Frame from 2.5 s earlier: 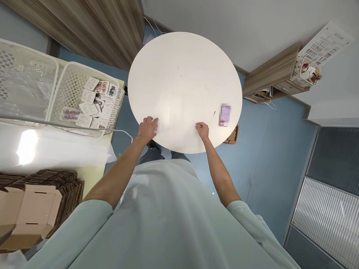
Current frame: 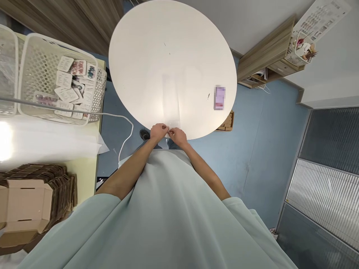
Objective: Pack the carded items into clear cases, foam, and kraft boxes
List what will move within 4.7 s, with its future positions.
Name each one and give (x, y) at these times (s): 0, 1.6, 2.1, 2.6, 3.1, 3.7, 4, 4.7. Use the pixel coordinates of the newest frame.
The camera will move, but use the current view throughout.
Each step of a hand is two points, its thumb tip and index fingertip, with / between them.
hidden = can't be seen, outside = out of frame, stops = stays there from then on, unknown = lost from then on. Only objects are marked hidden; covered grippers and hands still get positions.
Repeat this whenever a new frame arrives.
white foam wrapping sheet: (171, 103) (174, 107) (172, 106) (170, 103) (169, 102) (171, 108) (172, 113) (172, 109)
left hand: (168, 127)/(168, 128) (170, 136)/(176, 126) (171, 131)/(173, 125) (170, 125)/(162, 116) (166, 122)/(161, 112) (169, 130)/(169, 116) (169, 130)/(168, 121) (165, 117)/(165, 116)
right hand: (169, 132)/(169, 134) (178, 124)/(177, 126) (180, 131)/(175, 124) (176, 119)/(176, 118) (177, 117)/(177, 114) (176, 127)/(172, 119) (174, 130)/(174, 122) (177, 115)/(180, 114)

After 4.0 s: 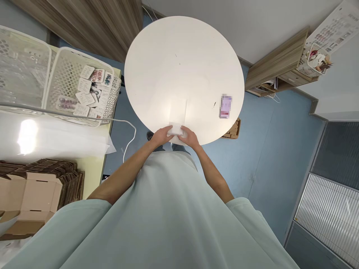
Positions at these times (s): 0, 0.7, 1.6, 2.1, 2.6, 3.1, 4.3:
white foam wrapping sheet: (177, 120) (178, 116) (176, 126) (176, 119) (175, 119) (169, 116) (153, 118)
left hand: (173, 135)/(173, 126) (171, 122)/(171, 121) (173, 142)/(177, 130) (175, 125)/(171, 127) (170, 124)/(167, 123) (166, 122)/(164, 119) (140, 139)/(138, 132)
right hand: (179, 136)/(179, 128) (182, 121)/(185, 120) (179, 140)/(177, 133) (182, 126)/(181, 126) (181, 122)/(180, 116) (171, 126)/(171, 121) (161, 133)/(158, 134)

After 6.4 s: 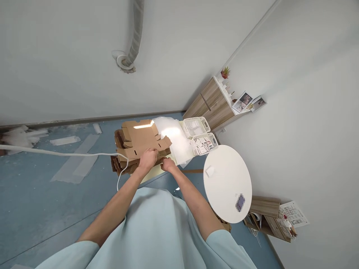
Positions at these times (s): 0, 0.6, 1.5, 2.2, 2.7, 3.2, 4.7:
kraft cardboard mailer box: (144, 139) (189, 132) (229, 188) (226, 189) stops
left hand: (155, 153)/(158, 154) (188, 145)/(196, 141) (217, 199)/(222, 203) (210, 188)/(213, 188) (212, 190)/(213, 190) (212, 186)/(214, 180) (214, 188)/(212, 187)
right hand: (161, 165)/(160, 163) (211, 142)/(205, 143) (235, 204)/(231, 207) (228, 197)/(229, 195) (224, 193)/(227, 190) (215, 203)/(224, 193) (215, 202)/(223, 192)

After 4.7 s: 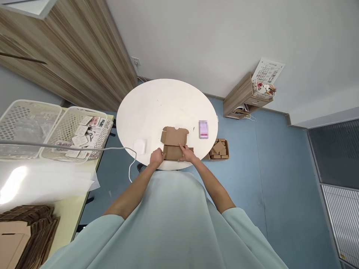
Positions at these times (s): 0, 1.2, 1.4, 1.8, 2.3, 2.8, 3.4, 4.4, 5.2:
white foam wrapping sheet: (140, 146) (140, 146) (140, 146) (140, 146) (140, 146) (139, 145) (147, 148) (176, 151) (174, 149)
left hand: (164, 153)/(163, 153) (163, 156)/(163, 154) (164, 155)/(163, 154) (166, 154)/(166, 157) (159, 150)/(159, 150) (146, 149)/(137, 147) (146, 152)/(146, 147) (169, 152)/(172, 151) (163, 139)/(153, 130)
right hand: (177, 162)/(179, 143) (182, 153)/(184, 154) (182, 151)/(183, 152) (186, 152)/(186, 153) (186, 149)/(188, 152) (177, 149)/(178, 154) (168, 145)/(169, 144) (181, 152)/(179, 152) (185, 135)/(190, 131)

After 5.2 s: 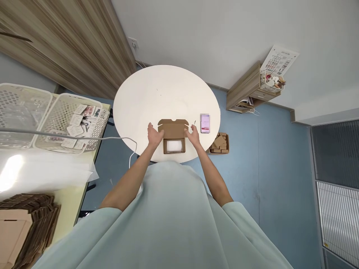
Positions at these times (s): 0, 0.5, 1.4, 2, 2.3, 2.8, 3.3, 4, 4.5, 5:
kraft cardboard mailer box: (174, 137) (173, 137) (175, 142) (175, 146) (175, 147) (175, 147) (176, 143) (176, 140) (176, 140) (178, 146)
left hand: (163, 132)/(151, 122) (166, 131)/(158, 119) (163, 148)/(160, 138) (163, 154)/(166, 149) (162, 158)/(165, 151) (164, 154)/(164, 149) (164, 151)/(166, 146) (164, 148)/(165, 143) (166, 145)/(164, 141) (168, 144)/(168, 145)
right hand: (185, 129)/(191, 124) (183, 129)/(185, 122) (185, 149)/(187, 140) (187, 155)/(186, 151) (187, 157)/(185, 153) (186, 155)/(183, 154) (186, 151)/(185, 149) (186, 148)/(185, 147) (187, 146)/(186, 142) unknown

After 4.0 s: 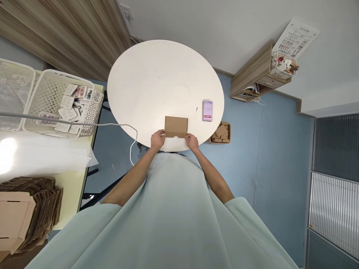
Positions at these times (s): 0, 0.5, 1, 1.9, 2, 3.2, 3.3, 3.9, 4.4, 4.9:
kraft cardboard mailer box: (176, 128) (176, 127) (179, 133) (179, 133) (178, 132) (184, 140) (186, 142) (211, 164) (225, 160) (233, 137)
left hand: (164, 135)/(165, 130) (166, 132)/(164, 127) (168, 131)/(167, 132) (167, 132)/(166, 131) (168, 132)/(167, 131) (174, 146)/(172, 143) (176, 148)/(174, 145) (202, 167)/(200, 164) (216, 163)/(215, 160) (226, 143)/(226, 141)

